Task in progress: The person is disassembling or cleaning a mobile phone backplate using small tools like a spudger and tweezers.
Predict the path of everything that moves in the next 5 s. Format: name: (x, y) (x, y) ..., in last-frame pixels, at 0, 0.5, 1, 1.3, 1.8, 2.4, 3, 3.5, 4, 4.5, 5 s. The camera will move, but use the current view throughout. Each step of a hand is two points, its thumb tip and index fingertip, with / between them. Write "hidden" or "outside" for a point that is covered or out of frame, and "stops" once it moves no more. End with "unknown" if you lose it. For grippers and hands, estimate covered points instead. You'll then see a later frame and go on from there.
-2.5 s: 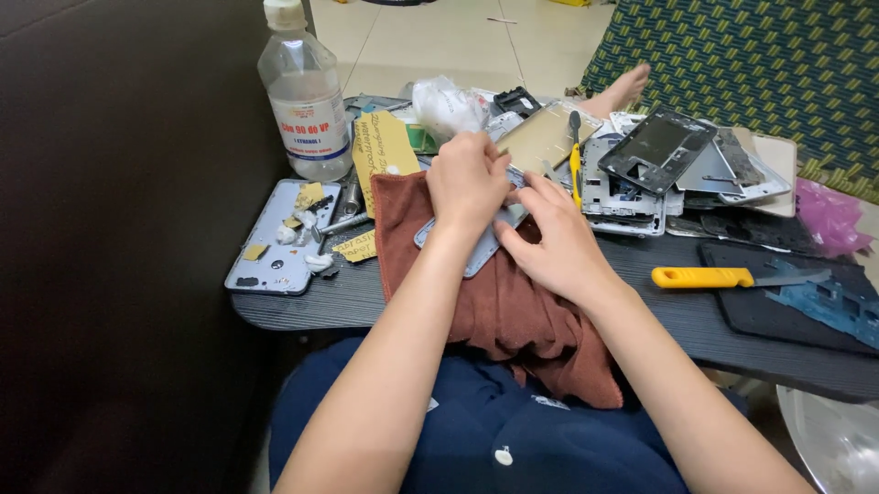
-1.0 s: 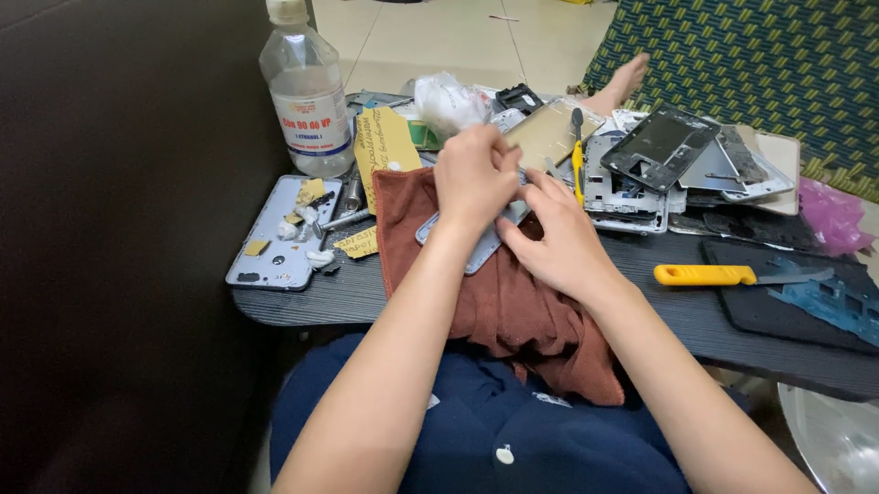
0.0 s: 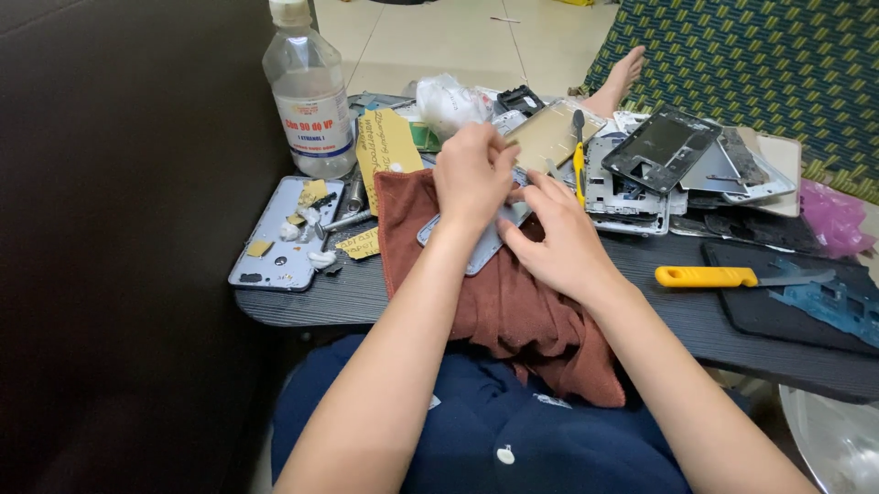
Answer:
light blue phone backplate: (482, 228) (481, 229) (481, 230) (481, 229) (482, 227) (482, 227) (482, 228) (489, 228) (489, 228) (493, 201) (480, 229)
small folded piece of tan sandpaper: (511, 144) (507, 162) (513, 155) (511, 157) (526, 157) (517, 150) (506, 148) (517, 144) (535, 188) (533, 204) (519, 222)
left hand: (516, 153)/(502, 156) (507, 170)/(496, 172) (514, 164)/(504, 165) (511, 168)/(503, 166) (528, 167)/(517, 165) (517, 160)/(507, 162) (509, 159)/(496, 157) (520, 150)/(505, 154) (531, 178)/(526, 184) (516, 228)/(464, 166) (487, 244)/(469, 195)
right hand: (502, 225)/(507, 203) (501, 227)/(507, 206) (502, 228)/(507, 206) (503, 225)/(508, 204) (502, 225)/(505, 203) (502, 224)/(507, 204) (502, 227)/(508, 205) (535, 199)/(538, 180) (529, 189)/(540, 170) (538, 198)/(540, 189) (522, 223)/(526, 212)

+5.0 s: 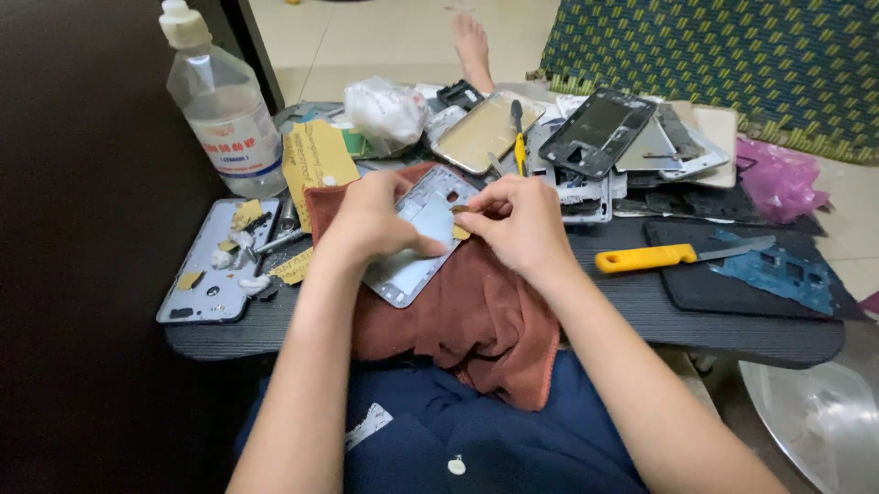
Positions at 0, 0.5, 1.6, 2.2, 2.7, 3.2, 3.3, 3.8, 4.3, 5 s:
light blue phone backplate: (424, 233) (439, 236) (441, 253) (442, 258) (439, 258) (441, 260) (441, 259) (442, 260) (442, 259) (470, 252)
small folded piece of tan sandpaper: (461, 222) (470, 203) (465, 217) (470, 220) (482, 212) (474, 222) (479, 219) (472, 222) (480, 211) (457, 212)
left hand: (433, 248)/(412, 199) (435, 211)/(431, 198) (460, 257)/(444, 205) (460, 259)/(449, 214) (459, 258)/(448, 214) (460, 260)/(449, 215) (460, 259)/(449, 216) (460, 262)/(449, 216) (459, 259)/(450, 215) (456, 256)/(450, 231)
right hand: (465, 223)/(467, 212) (469, 191)/(476, 183) (457, 219)/(469, 210) (471, 212)/(479, 214) (475, 209)/(489, 211) (467, 222)/(478, 219) (470, 220)/(479, 218) (466, 222)/(474, 217) (475, 214)/(480, 210) (449, 214)/(459, 210)

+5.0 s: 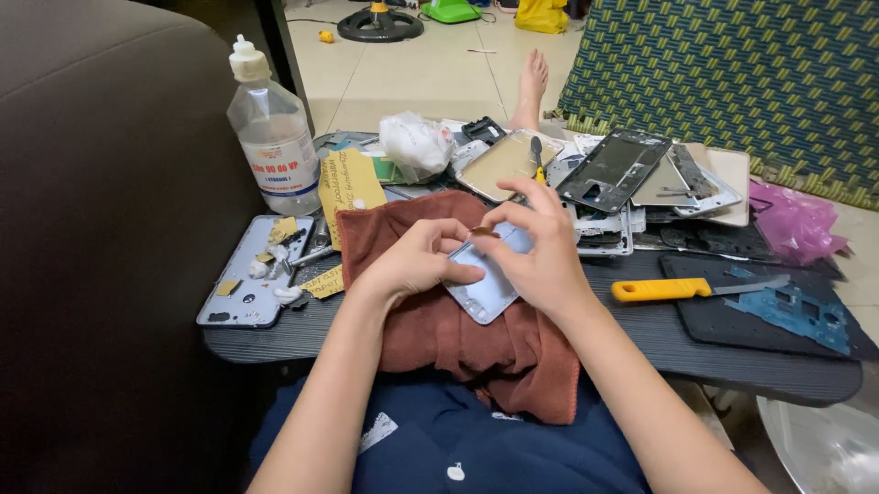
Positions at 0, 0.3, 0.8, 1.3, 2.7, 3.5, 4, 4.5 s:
light blue phone backplate: (490, 273) (489, 273) (490, 272) (492, 270) (474, 252) stops
small folded piece of tan sandpaper: (481, 235) (496, 224) (494, 229) (506, 216) (489, 227) stops
left hand: (478, 276)/(472, 253) (479, 278)/(475, 255) (475, 271)/(471, 255) (477, 273)/(475, 253) (462, 248)/(446, 224) stops
right hand: (473, 236)/(483, 233) (486, 227)/(499, 225) (489, 232)/(491, 227) (505, 225)/(507, 219) (495, 234)/(491, 230) stops

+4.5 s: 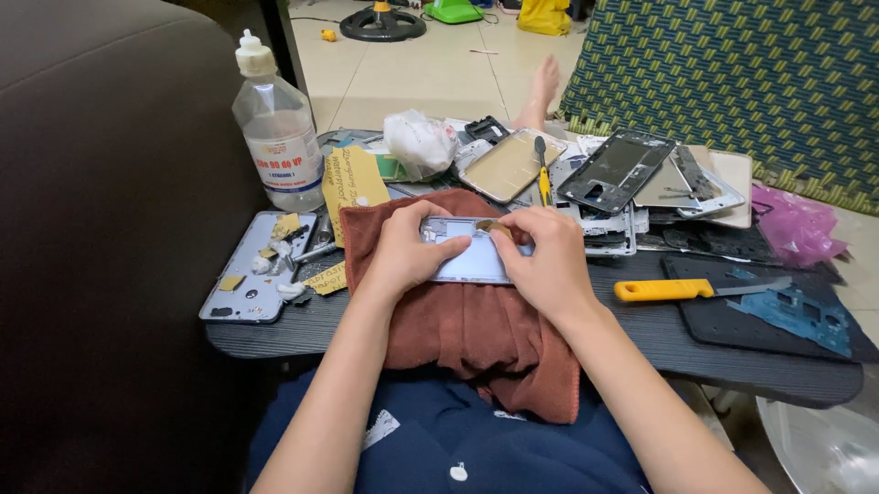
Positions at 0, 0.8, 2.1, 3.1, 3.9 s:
light blue phone backplate: (475, 251) (451, 215) (465, 270) (463, 271) (476, 276)
small folded piece of tan sandpaper: (489, 226) (505, 218) (500, 227) (501, 213) (516, 221)
left hand: (466, 247)/(450, 223) (422, 178)/(409, 179) (466, 213)/(467, 229) (462, 211)/(463, 224) (460, 228)/(451, 249)
right hand: (498, 234)/(494, 227) (501, 214)/(498, 207) (497, 226)/(501, 218) (505, 218)/(507, 216) (514, 225)/(527, 232)

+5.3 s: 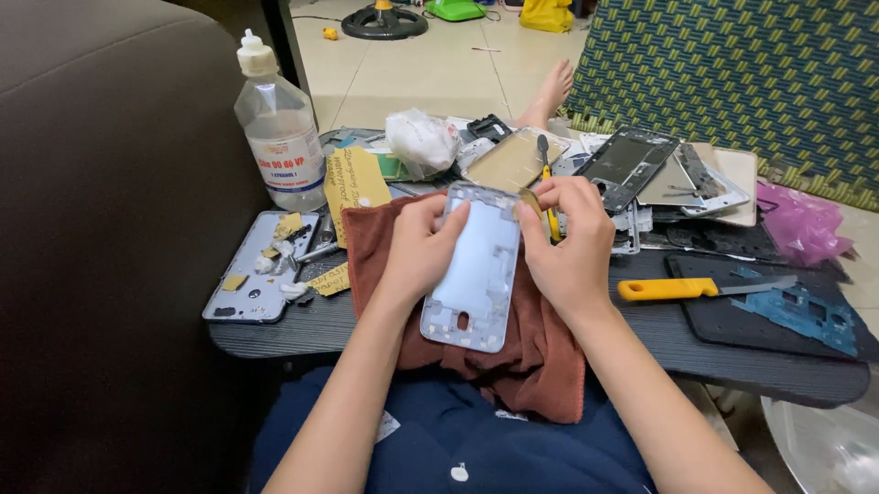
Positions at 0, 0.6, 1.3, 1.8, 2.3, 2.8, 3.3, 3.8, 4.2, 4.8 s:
light blue phone backplate: (474, 268) (476, 288) (474, 294) (474, 289) (472, 280) (471, 277) (467, 264) (470, 268) (474, 274) (475, 275)
small folded piece of tan sandpaper: (527, 204) (528, 207) (519, 210) (525, 208) (515, 218) (470, 179) (480, 204) (473, 220) (455, 202) (463, 203)
left hand: (462, 209)/(468, 225) (487, 228)/(481, 246) (493, 233)/(485, 255) (481, 231)/(476, 250) (473, 224)/(468, 244) (457, 212)/(461, 242) (432, 200)/(436, 237) (443, 210)/(439, 241) (459, 229)/(445, 246) (463, 233)/(446, 248)
right hand: (523, 200)/(528, 215) (523, 201)/(528, 214) (513, 206)/(518, 222) (519, 205)/(526, 220) (507, 212)/(515, 228) (460, 179)/(475, 190) (463, 184)/(474, 211) (448, 203)/(469, 226) (444, 203)/(458, 204) (460, 204)/(469, 214)

